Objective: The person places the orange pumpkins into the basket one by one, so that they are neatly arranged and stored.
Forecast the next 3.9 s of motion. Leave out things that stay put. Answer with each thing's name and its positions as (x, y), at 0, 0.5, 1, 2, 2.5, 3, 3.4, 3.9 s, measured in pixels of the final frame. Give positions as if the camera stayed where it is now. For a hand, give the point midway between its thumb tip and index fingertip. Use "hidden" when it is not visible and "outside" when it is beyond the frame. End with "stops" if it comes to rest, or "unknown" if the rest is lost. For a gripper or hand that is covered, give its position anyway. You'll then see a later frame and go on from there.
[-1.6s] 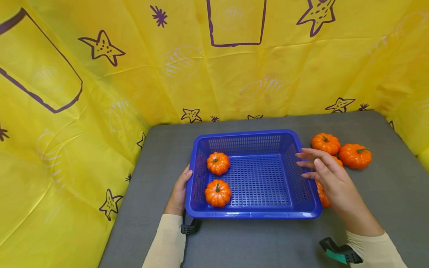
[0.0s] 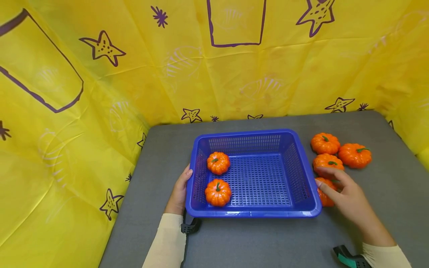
small orange pumpkin: (326, 192) (325, 193) (325, 192) (329, 190) (332, 186) (335, 179) (332, 174) (324, 169)
right hand: (319, 177) (318, 186) (320, 185) (328, 183) (335, 178) (338, 171) (336, 167) (328, 161)

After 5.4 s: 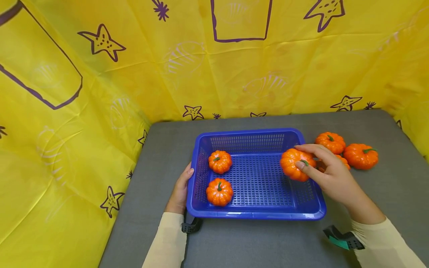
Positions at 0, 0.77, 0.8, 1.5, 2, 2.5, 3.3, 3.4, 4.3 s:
small orange pumpkin: (298, 165) (284, 162) (284, 162) (271, 156) (259, 153) (252, 149) (245, 149) (245, 149) (245, 157)
right hand: (297, 158) (281, 156) (281, 156) (267, 149) (254, 146) (247, 141) (241, 141) (240, 142) (238, 150)

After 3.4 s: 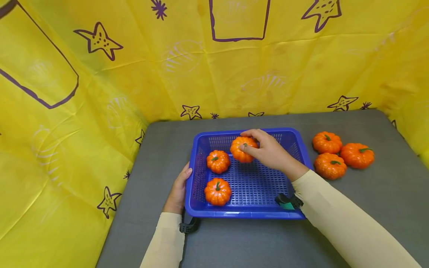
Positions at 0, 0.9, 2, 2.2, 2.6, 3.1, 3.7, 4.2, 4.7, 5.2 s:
small orange pumpkin: (243, 149) (243, 157) (243, 160) stops
right hand: (239, 141) (236, 150) (239, 155) (239, 156) (239, 155) (239, 150) (240, 144) (242, 138) (252, 126) (264, 120)

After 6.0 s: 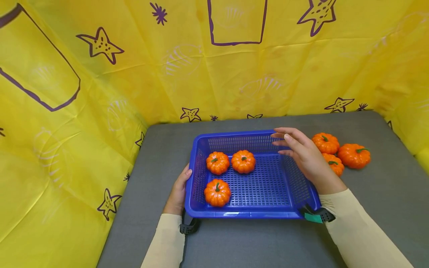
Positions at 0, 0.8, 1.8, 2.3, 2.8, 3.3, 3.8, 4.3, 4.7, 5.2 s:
small orange pumpkin: (330, 165) (330, 165) (330, 165) (330, 165) (330, 165) (323, 168) stops
right hand: (278, 133) (297, 135) (325, 136) (336, 139) (334, 144) (325, 155) (322, 161) (322, 160) stops

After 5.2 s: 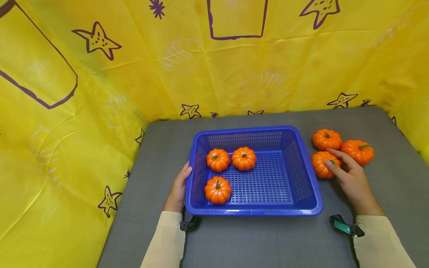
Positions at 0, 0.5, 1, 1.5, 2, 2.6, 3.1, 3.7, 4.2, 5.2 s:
small orange pumpkin: (325, 165) (327, 163) (329, 159) (331, 157) (328, 157) (321, 157) (314, 159) (303, 163) (291, 167) (261, 177)
right hand: (327, 156) (329, 155) (333, 151) (336, 149) (335, 149) (328, 150) (318, 152) (303, 158) (289, 163) (257, 174)

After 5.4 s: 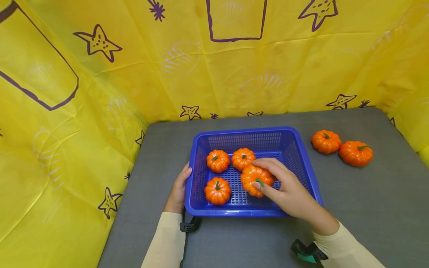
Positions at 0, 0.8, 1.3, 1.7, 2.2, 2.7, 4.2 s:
small orange pumpkin: (257, 180) (251, 193) stops
right hand: (252, 176) (242, 188) (241, 188) (242, 188) (243, 189) (244, 185) (288, 153)

